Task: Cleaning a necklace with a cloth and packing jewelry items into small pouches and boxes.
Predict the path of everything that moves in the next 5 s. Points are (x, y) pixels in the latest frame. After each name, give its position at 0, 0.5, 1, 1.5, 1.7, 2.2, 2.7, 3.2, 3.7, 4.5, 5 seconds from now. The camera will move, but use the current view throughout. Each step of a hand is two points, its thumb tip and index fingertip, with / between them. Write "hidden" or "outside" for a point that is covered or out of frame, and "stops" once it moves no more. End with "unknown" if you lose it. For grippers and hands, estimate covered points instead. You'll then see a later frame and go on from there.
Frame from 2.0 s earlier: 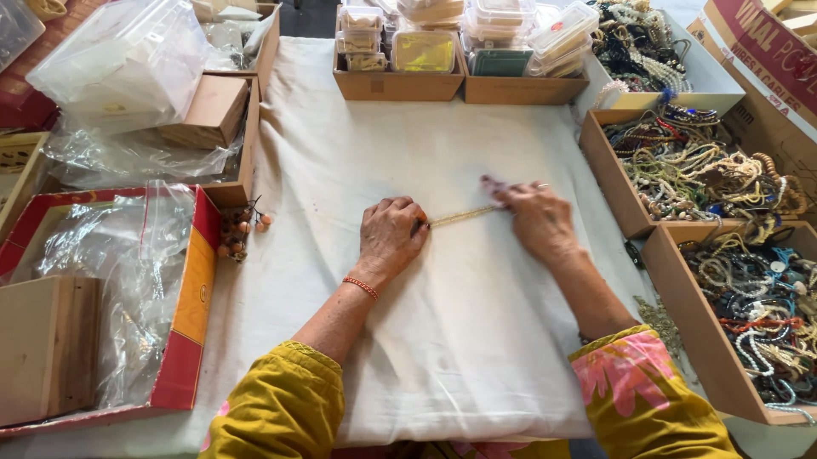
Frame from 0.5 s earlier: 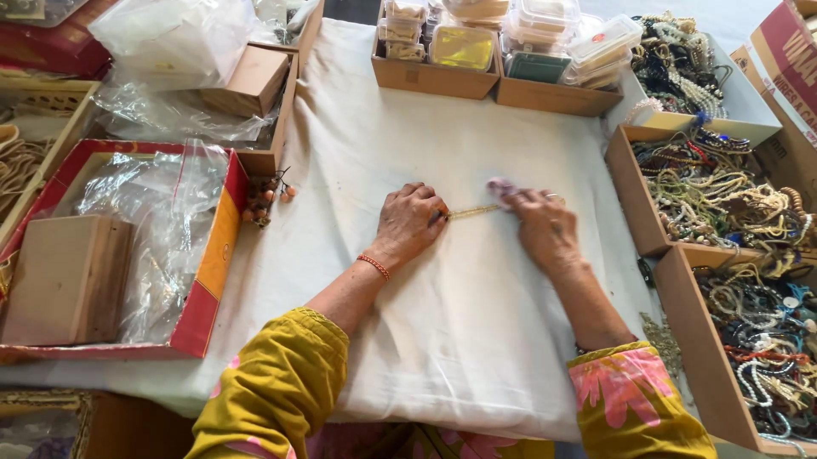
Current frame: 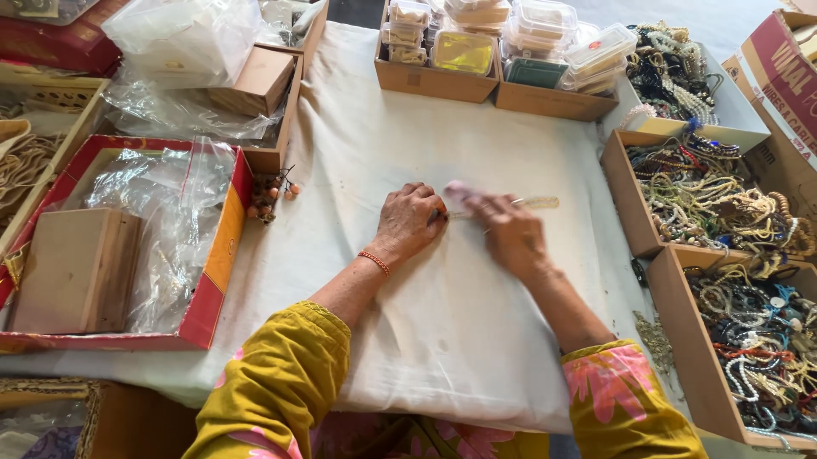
cream bead necklace: (521, 204) (502, 208) (481, 212) (523, 205) (481, 212) (493, 215) (503, 209) (491, 211) (518, 207) (488, 215) (493, 204)
pink cleaning cloth: (461, 194) (565, 187) (492, 195) (463, 195) (484, 198) (486, 184) (558, 188) (507, 194) (462, 209) (607, 228) (607, 228)
left hand: (442, 218)/(439, 214) (443, 218)/(439, 213) (443, 221)/(439, 216) (442, 220)/(439, 214) (442, 221)/(440, 215) (444, 220)/(441, 214) (443, 218)/(441, 214) (444, 220)/(440, 216) (443, 221)/(441, 215) (439, 214)/(436, 209) (437, 201)/(433, 197)
right hand: (496, 226)/(469, 200) (582, 207)/(566, 189) (522, 218)/(500, 200) (503, 217)/(477, 193) (514, 222)/(485, 205) (513, 204)/(501, 187) (571, 211)/(556, 192) (534, 213)/(514, 199) (500, 226)/(471, 202) (538, 207)/(528, 199) (549, 204)/(547, 202)

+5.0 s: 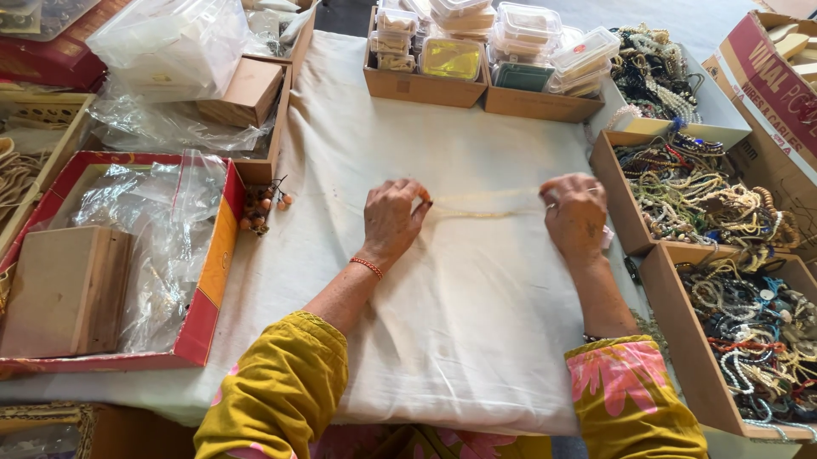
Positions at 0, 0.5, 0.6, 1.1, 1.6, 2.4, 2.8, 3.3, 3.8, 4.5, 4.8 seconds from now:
cream bead necklace: (485, 204) (483, 211) (483, 211) (463, 217) (477, 219) (502, 212) (490, 214) (473, 218) (476, 217) (453, 204) (479, 222)
pink cleaning cloth: (606, 235) (577, 189) (577, 190) (472, 201) (482, 180) (441, 209) (541, 190) (490, 197) (601, 208) stops
left hand: (429, 203)/(425, 198) (433, 221)/(424, 206) (429, 217)/(420, 212) (437, 227)/(439, 226) (438, 224)/(426, 220) (436, 226)/(435, 219) (438, 226)/(436, 223) (435, 228)/(434, 224) (442, 214)/(441, 211) (431, 190)/(426, 148) (477, 238)/(478, 194)
right hand: (540, 202)/(538, 201) (559, 208)/(567, 191) (572, 211)/(570, 193) (495, 222)/(474, 211) (502, 205)/(489, 189) (475, 233)/(448, 209) (558, 212)/(536, 198) (511, 223)/(485, 207) (499, 206)/(505, 180) (474, 224)/(474, 218) (486, 207)/(485, 198)

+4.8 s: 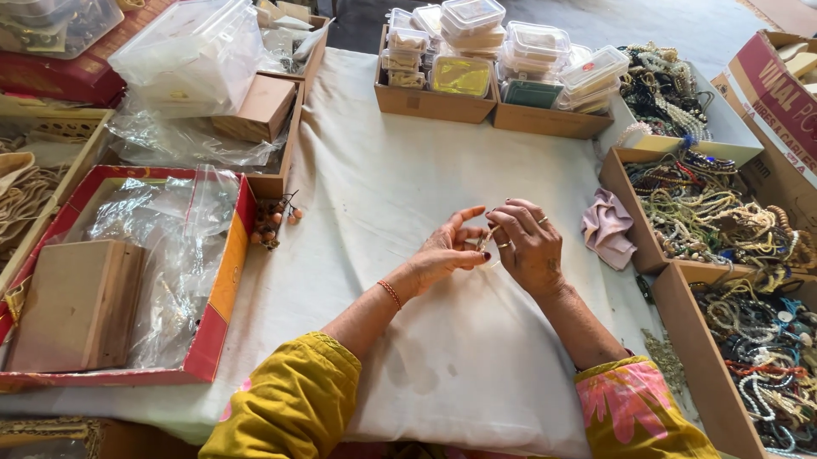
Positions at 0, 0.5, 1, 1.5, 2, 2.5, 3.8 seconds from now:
cream bead necklace: (485, 238) (472, 217) (485, 240) (474, 223) (471, 217) (478, 235) (465, 213)
left hand: (483, 255)/(484, 210) (462, 222)/(458, 170) (484, 243)/(483, 207) (465, 225)/(468, 181) (470, 237)/(471, 189) (479, 242)/(479, 208) (471, 223)/(468, 190)
right hand: (493, 224)/(492, 215) (491, 233)/(490, 225) (495, 226)/(489, 212) (486, 236)/(485, 226) (482, 233)/(478, 223) (488, 227)/(481, 213) (478, 240)/(475, 227)

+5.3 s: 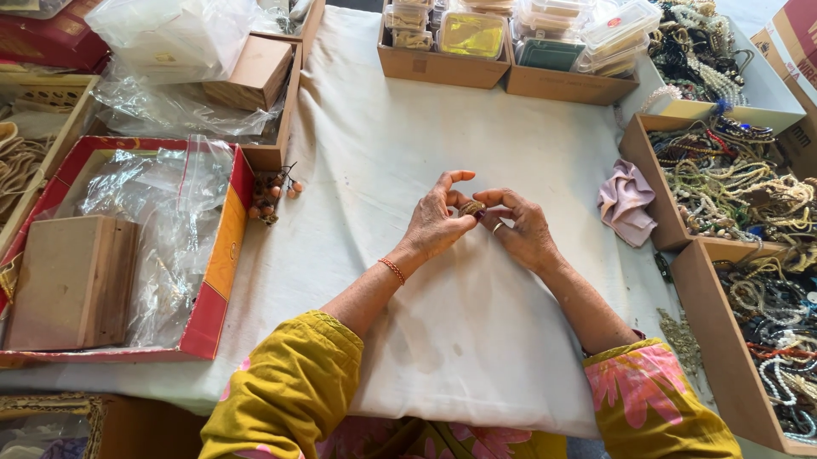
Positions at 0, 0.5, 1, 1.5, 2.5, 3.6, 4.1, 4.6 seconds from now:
cream bead necklace: (471, 208) (472, 225) (478, 229) (475, 228) (478, 227) hidden (472, 228) (472, 228)
pink cleaning cloth: (627, 201) (627, 201) (627, 201) (627, 201) (501, 182) (480, 192) stops
left hand: (471, 218)/(470, 176) (471, 224)/(475, 203) (466, 224)/(468, 219) (465, 223)/(469, 213) (466, 225)/(469, 212) (489, 272)/(497, 251) outside outside
right hand: (483, 215)/(476, 198) (485, 223)/(480, 210) (503, 219)/(484, 215) (549, 188)/(557, 165) (504, 212)/(492, 192) (483, 208)/(478, 188) stops

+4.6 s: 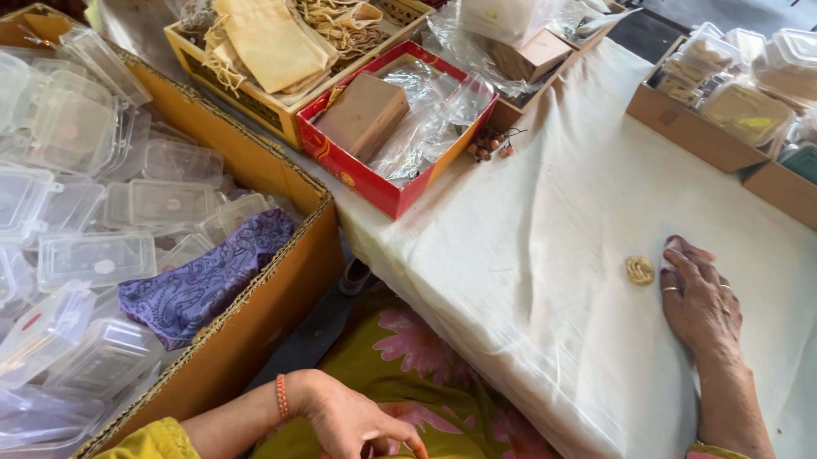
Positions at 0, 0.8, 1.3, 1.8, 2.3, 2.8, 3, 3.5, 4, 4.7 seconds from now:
left hand: outside/(423, 455) (383, 451)/(436, 400) (357, 116)/(361, 93) (399, 15)/(396, 1) (368, 29)/(371, 41) (400, 22)/(388, 25) (388, 16)/(382, 22) (373, 28)/(377, 39) (367, 37)/(376, 49) outside
right hand: (666, 273)/(670, 252) (667, 273)/(671, 251) (672, 280)/(677, 258) (669, 283)/(675, 260) stops

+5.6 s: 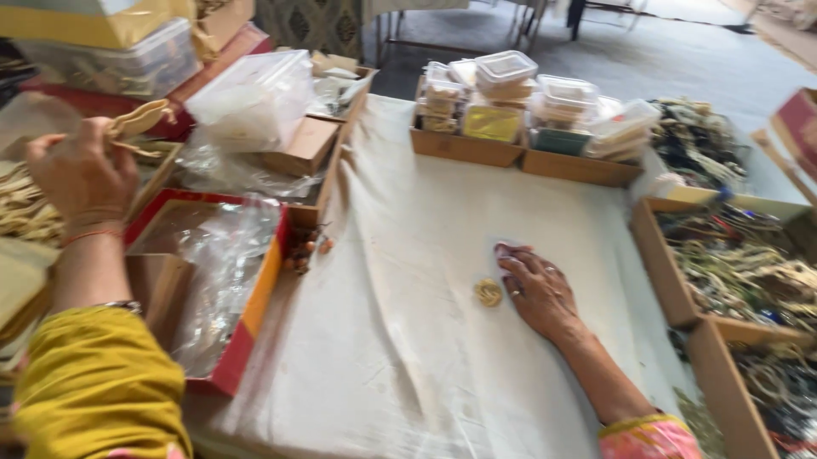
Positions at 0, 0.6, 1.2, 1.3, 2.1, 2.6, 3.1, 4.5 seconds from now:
cream bead necklace: (488, 293) (488, 293) (488, 293) (488, 293) (509, 281) (507, 275) (509, 276) (499, 274)
pink cleaning cloth: (508, 252) (527, 247) (591, 267) stops
small beige drawstring pouch: (140, 121) (463, 167) (471, 237) (475, 240) (468, 240) (465, 237) (479, 248) (489, 260)
left hand: (109, 151)/(110, 139) (442, 159)/(448, 150) (469, 259)/(470, 239) (484, 263)/(475, 234) (472, 241)/(473, 233) (475, 262)/(478, 259) (499, 273)/(501, 266) (502, 288)/(509, 277)
right hand: (508, 278)/(504, 258) (527, 265)/(522, 248) (536, 269)/(538, 252) (528, 272)/(527, 255) (501, 292)/(505, 266) (514, 281)/(510, 269) (523, 272)/(516, 258) (512, 280)/(514, 271)

